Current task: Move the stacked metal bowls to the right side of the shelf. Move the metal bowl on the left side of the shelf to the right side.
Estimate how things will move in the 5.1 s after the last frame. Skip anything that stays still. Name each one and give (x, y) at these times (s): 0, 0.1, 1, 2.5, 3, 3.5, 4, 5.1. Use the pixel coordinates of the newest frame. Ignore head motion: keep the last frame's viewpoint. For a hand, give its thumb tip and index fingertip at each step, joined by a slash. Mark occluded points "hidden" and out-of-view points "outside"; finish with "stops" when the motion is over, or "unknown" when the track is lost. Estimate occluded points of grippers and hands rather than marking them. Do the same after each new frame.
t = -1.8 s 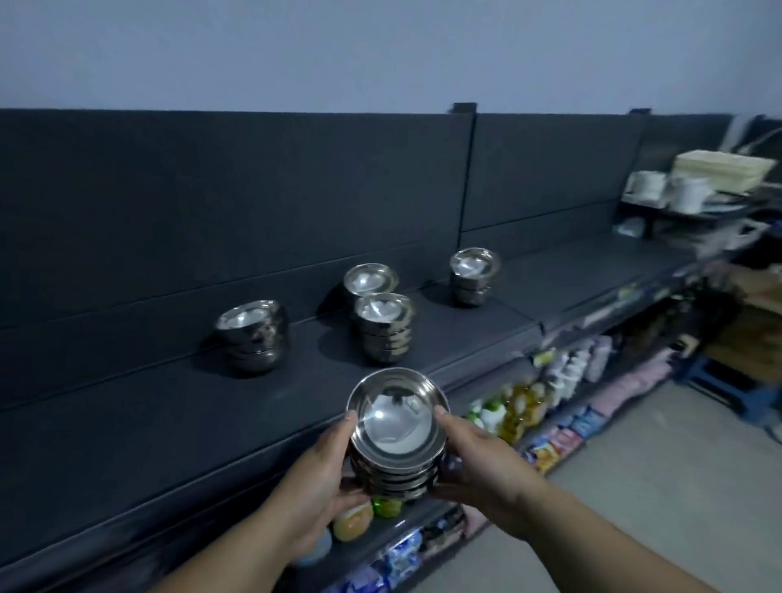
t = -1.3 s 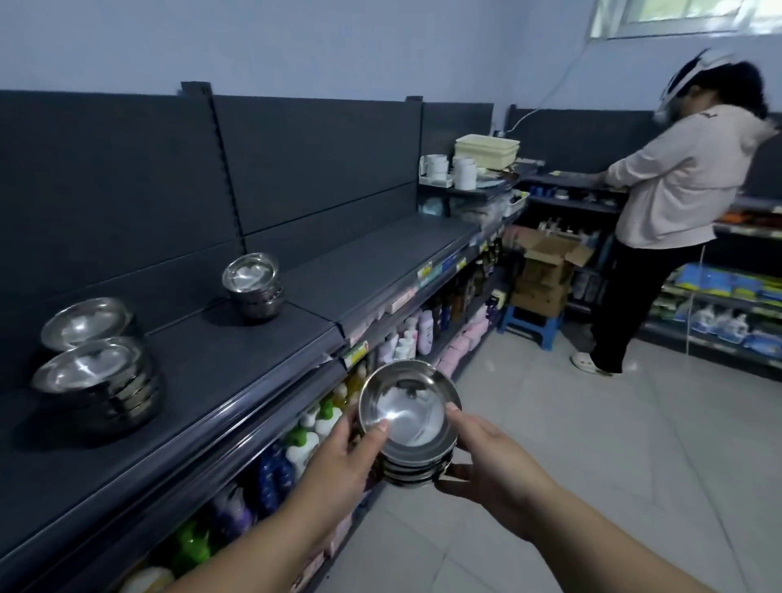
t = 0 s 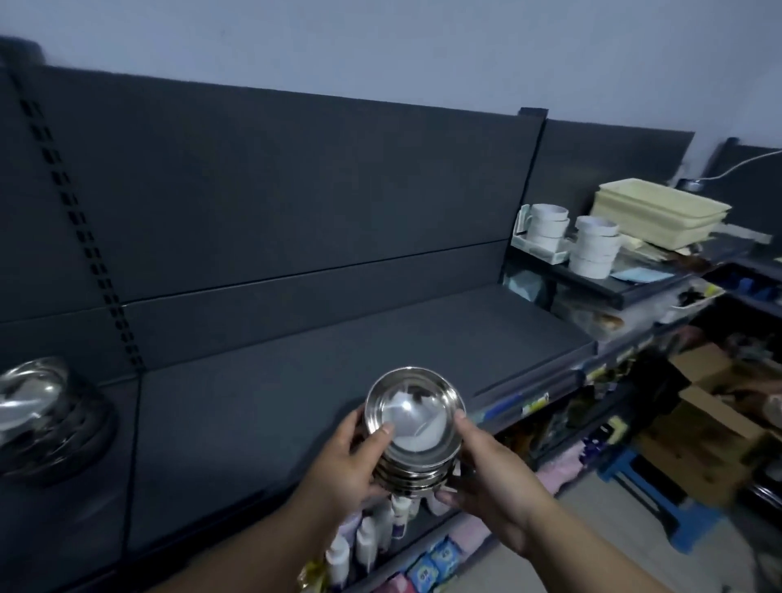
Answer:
stack of steel bowls: (414, 428) (419, 400) (555, 289) hidden hidden hidden hidden hidden
left hand: (395, 422)/(390, 403) (398, 403)/(395, 387) (527, 303)/(513, 299) outside unknown
right hand: (452, 409)/(433, 422) (449, 385)/(430, 400) (556, 296)/(542, 306) outside/(209, 546) outside unknown

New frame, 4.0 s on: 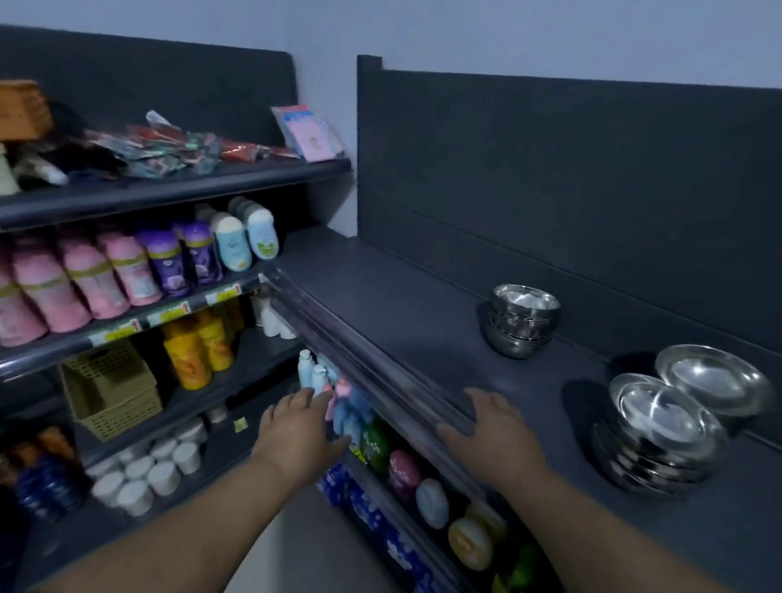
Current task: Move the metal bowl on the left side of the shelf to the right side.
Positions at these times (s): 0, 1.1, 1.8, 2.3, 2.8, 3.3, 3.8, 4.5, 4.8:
stack of steel bowls: (522, 320) (515, 313) (536, 426) outside hidden hidden hidden hidden hidden
left hand: (353, 429)/(331, 382) (497, 313)/(506, 298) (483, 446)/(533, 394) outside unknown
right hand: (439, 420)/(469, 381) (492, 343)/(546, 322) (483, 455)/(585, 452) outside unknown

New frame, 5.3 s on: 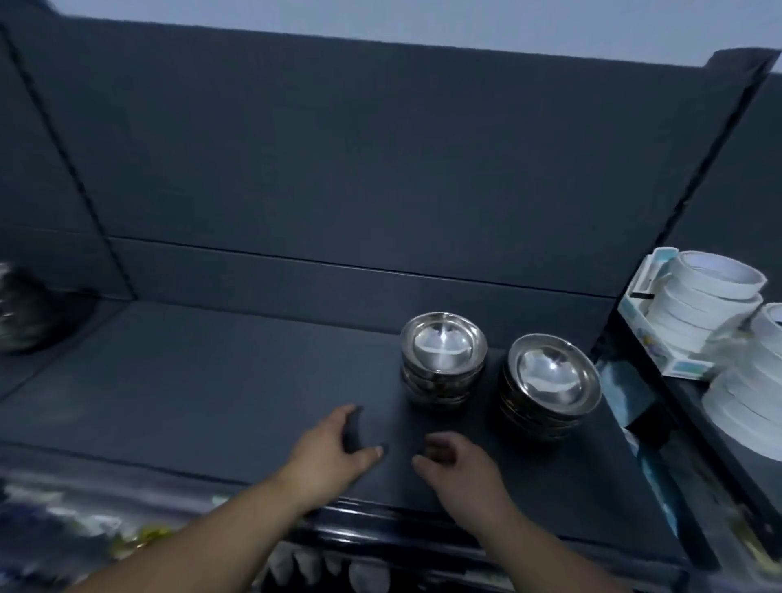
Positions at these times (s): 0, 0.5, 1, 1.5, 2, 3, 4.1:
stack of steel bowls: outside outside outside outside outside outside (206, 462)
left hand: (388, 449)/(361, 404) outside outside outside outside outside (116, 523)/(205, 434)
right hand: (411, 462)/(422, 441) (102, 561)/(131, 496) outside outside outside outside (136, 531)/(254, 489)

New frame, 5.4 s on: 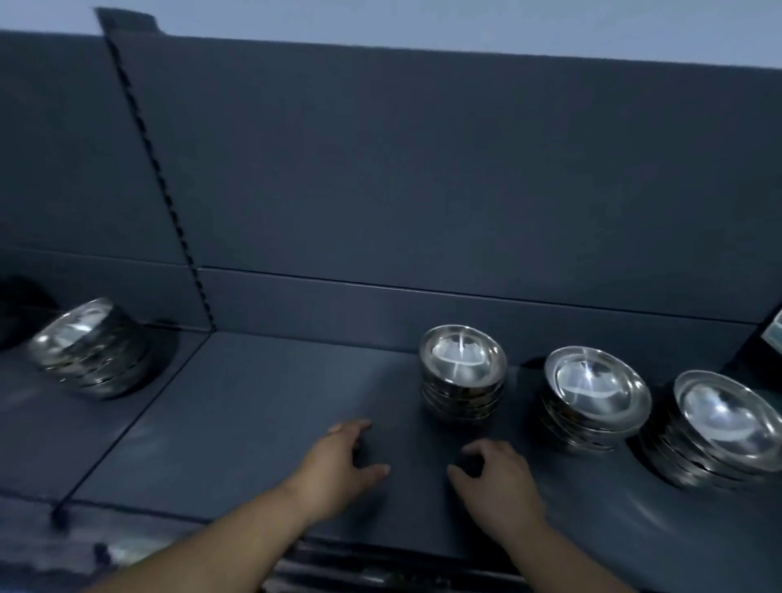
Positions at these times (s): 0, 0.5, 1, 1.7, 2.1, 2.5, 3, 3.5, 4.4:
stack of steel bowls: outside outside outside outside outside outside outside outside (369, 433)
left hand: (388, 468)/(369, 417) outside outside outside outside outside outside unknown
right hand: (446, 470)/(458, 454) outside outside outside outside/(10, 303) outside outside outside (323, 496)/(402, 446)

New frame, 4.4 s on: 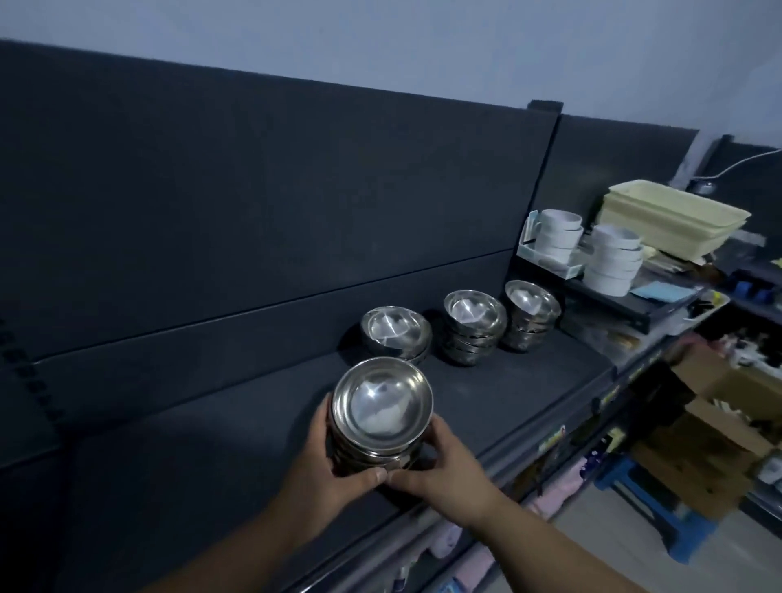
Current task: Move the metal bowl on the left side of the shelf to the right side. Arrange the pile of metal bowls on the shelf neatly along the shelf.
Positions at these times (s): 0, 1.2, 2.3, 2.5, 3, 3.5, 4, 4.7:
stack of steel bowls: (381, 413) (328, 378) stops
stack of steel bowls: outside outside outside outside outside outside (301, 592) (238, 477)
left hand: (387, 481)/(346, 395) (281, 546)/(215, 518) outside outside outside outside outside/(257, 578) (247, 560)/(198, 476)
right hand: (383, 478)/(406, 408) (357, 496)/(351, 464) outside outside outside outside/(82, 535) outside/(354, 542) (273, 551)/(285, 439)

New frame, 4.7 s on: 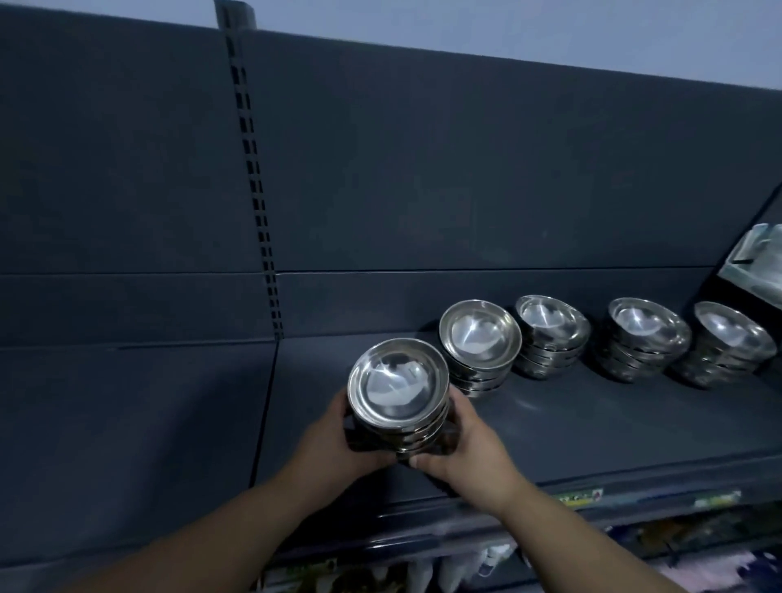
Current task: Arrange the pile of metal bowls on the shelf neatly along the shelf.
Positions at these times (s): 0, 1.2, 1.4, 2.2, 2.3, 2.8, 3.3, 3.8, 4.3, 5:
stack of steel bowls: (398, 395) (392, 390) (393, 391) (392, 389) (392, 389) (392, 391) (390, 391) (390, 390) (390, 389) (372, 397)
left hand: (395, 460)/(369, 384) (397, 444)/(354, 371) (403, 443)/(352, 370) (404, 432)/(354, 364) (401, 430)/(353, 363) (404, 428)/(347, 363) (399, 428)/(347, 359) (410, 445)/(355, 368) (413, 444)/(356, 366) (363, 420)/(324, 377)
right hand: (413, 464)/(437, 381) (420, 438)/(419, 363) (417, 439)/(418, 363) (413, 423)/(416, 355) (413, 424)/(416, 362) (415, 423)/(418, 358) (423, 446)/(425, 372) (415, 438)/(413, 382) (412, 440)/(420, 383) (408, 404)/(394, 378)

